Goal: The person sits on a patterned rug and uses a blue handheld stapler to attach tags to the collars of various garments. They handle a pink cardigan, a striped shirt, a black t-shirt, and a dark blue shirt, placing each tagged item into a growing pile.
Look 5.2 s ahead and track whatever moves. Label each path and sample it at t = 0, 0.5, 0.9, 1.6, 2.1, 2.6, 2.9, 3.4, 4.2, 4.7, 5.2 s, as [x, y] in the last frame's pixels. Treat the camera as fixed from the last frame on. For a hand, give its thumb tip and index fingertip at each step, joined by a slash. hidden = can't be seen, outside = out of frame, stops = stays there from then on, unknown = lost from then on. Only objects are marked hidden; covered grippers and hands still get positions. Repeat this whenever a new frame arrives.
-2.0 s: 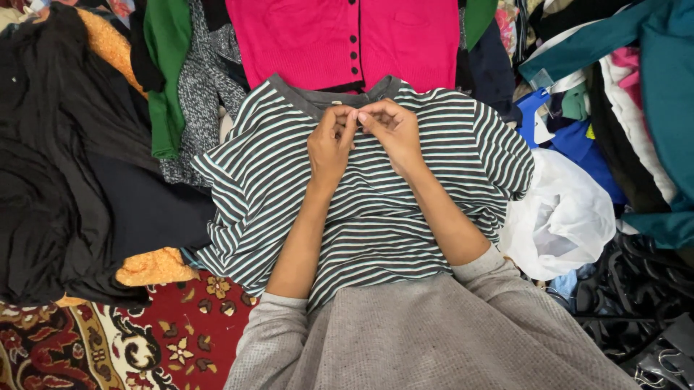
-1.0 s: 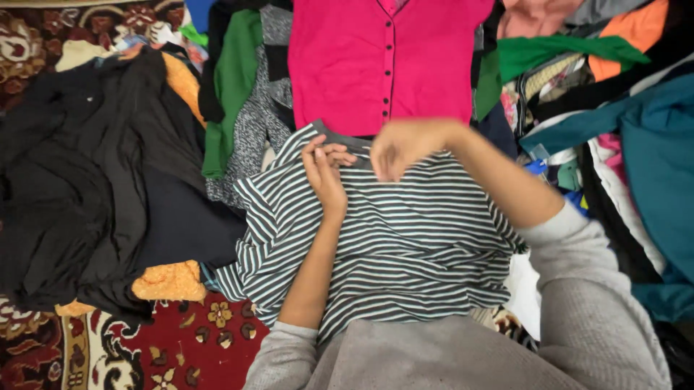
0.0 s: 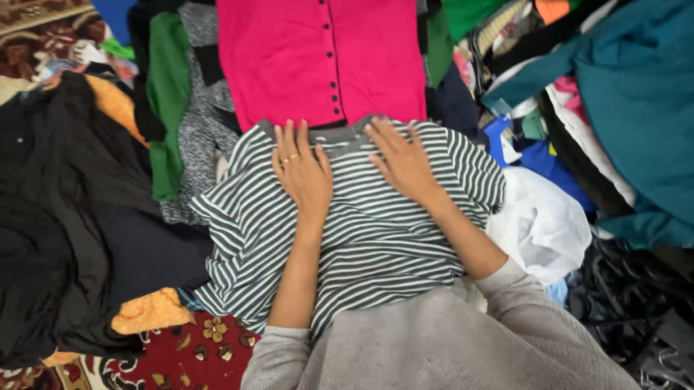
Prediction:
striped shirt: [358, 217] [349, 217] [351, 214] [370, 208] [371, 208] [368, 208] [352, 217] stops
blue tagging gun: [498, 138] [498, 138] [498, 138] [498, 138] [498, 138] [498, 138] [498, 138] [498, 129] [468, 158] [403, 171] [398, 173]
black and white hang tag: hidden hidden hidden hidden [520, 217] [544, 177] [436, 178] [395, 177] [366, 146] [354, 165] [372, 172]
left hand: [317, 147]/[305, 125] [249, 143]/[237, 143] [268, 139]/[254, 120] [371, 165]/[363, 143] [372, 164]/[363, 143] [377, 163]/[369, 147] [435, 177]/[442, 162] [402, 169]/[417, 166] [363, 139]/[364, 136] [354, 148]/[359, 134] [366, 160]/[367, 154]
right hand: [371, 156]/[365, 126] [410, 126]/[418, 126] [415, 125]/[425, 108] [535, 205]/[534, 199] [528, 234]/[529, 228] [556, 191]/[555, 178] [449, 190]/[453, 178] [486, 150]/[508, 134] [435, 153]/[434, 158] [387, 168]/[376, 180] [376, 171]/[386, 163]

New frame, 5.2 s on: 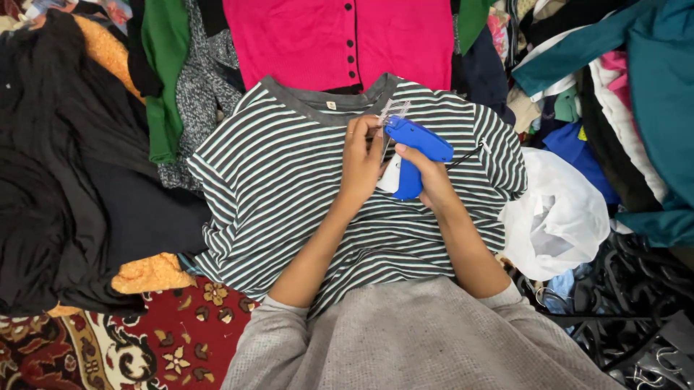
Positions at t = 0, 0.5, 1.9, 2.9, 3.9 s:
blue tagging gun: [412, 149] [407, 144] [375, 143] [375, 135] [386, 133]
black and white hang tag: [384, 146] [383, 140] [348, 143] [350, 140] [359, 140]
left hand: [379, 133]/[381, 126] [333, 101]/[324, 116] [333, 121]/[332, 122] [345, 129]/[345, 132] [339, 122]/[332, 121]
right hand: [389, 146]/[399, 137] [389, 141]/[384, 142] [356, 142]/[353, 143] [353, 130]/[353, 134] [376, 126]/[359, 138]

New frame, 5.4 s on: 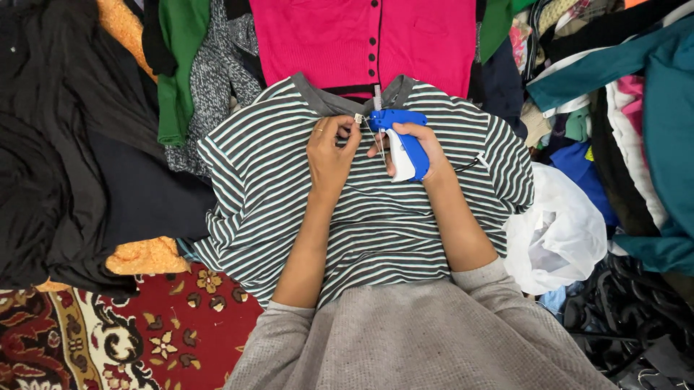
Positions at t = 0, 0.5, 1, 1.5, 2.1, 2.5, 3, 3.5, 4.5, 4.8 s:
black and white hang tag: [376, 141] [372, 144] [373, 136] [372, 140] [377, 139] [370, 140] [369, 141] [368, 145] [363, 145] [362, 146]
right hand: [394, 127]/[375, 138] [392, 131]/[373, 139] [399, 129]/[383, 137] [392, 128]/[385, 141] [395, 128]/[376, 136] [391, 128]/[374, 139] [384, 124]/[377, 140] [375, 124]/[368, 139] [376, 125]/[372, 134] [367, 131]/[372, 127]

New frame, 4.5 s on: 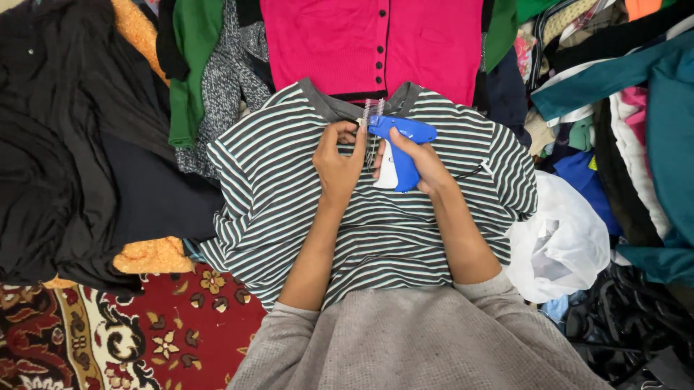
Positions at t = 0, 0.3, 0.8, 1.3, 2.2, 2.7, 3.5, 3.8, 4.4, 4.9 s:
striped shirt: [371, 204] [370, 203] [369, 205] [369, 206] [370, 205] [370, 206] [363, 203] [368, 202] [380, 198] [390, 199]
blue tagging gun: [399, 145] [397, 144] [395, 145] [396, 144] [393, 144] [392, 143] [405, 185] [450, 175] [562, 140] [561, 148]
black and white hang tag: [370, 151] [369, 151] [367, 152] [365, 149] [364, 145] [362, 143] [349, 130] [350, 133] [335, 137] outside
left hand: [360, 125]/[354, 127] [355, 126]/[353, 126] [352, 129]/[351, 127] [348, 126]/[347, 121] [356, 126]/[356, 123] [356, 126]/[359, 123] [323, 114]/[325, 112] [332, 114]/[332, 110] [339, 118]/[340, 114] [317, 117]/[309, 106]
right hand: [383, 131]/[379, 140] [374, 136]/[378, 132] [372, 135]/[372, 139] [393, 119]/[376, 154] [391, 122]/[372, 154] [386, 122]/[376, 157] [387, 170]/[376, 190] [429, 182]/[422, 170] [540, 152]/[578, 149] [543, 128]/[553, 119]

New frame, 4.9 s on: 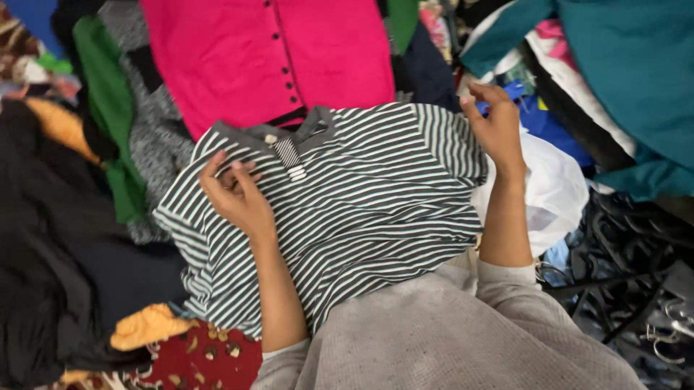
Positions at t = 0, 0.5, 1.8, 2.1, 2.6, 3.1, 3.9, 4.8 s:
striped shirt: [331, 217] [313, 226] [302, 165] [299, 169] [298, 158] [280, 139] [277, 151] [288, 179]
left hand: [231, 165]/[220, 158] [139, 223]/[136, 218] [195, 236]/[191, 250] [189, 215]/[177, 217] [208, 179]/[195, 181] [213, 179]/[203, 181] [208, 174]/[199, 176] [166, 263]/[150, 227]
right hand: [463, 98]/[469, 86] [407, 108]/[419, 98] [417, 145]/[445, 134] [427, 119]/[438, 107] [405, 100]/[413, 95] [403, 93]/[409, 119] [396, 100]/[407, 123] [449, 161]/[435, 136]

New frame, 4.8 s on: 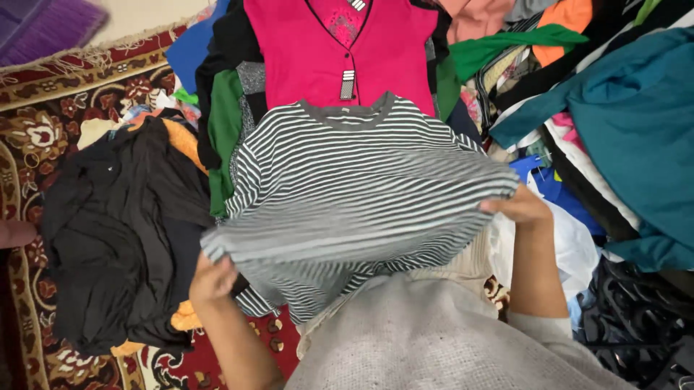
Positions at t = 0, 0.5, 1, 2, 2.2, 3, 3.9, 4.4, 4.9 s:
striped shirt: [358, 195] [338, 62] [333, 31] [335, 95] [329, 103] stops
black t-shirt: [117, 233] [117, 233] [117, 233] [117, 233] [117, 233] [134, 236] [293, 234] [394, 225] [442, 211]
left hand: [249, 247]/[243, 218] outside [225, 45]/[221, 56] [238, 160]/[216, 146] [295, 143]/[275, 123] [145, 226]/[143, 227] [343, 235]/[334, 237] [315, 251]/[313, 238] [357, 202]/[347, 183]
right hand: [477, 202]/[468, 181] outside [451, 28]/outside [444, 117]/[460, 91] [377, 116]/[384, 89] [359, 134]/[361, 116] [319, 211]/[318, 189] [497, 181]/[495, 156] [578, 140]/[560, 124]

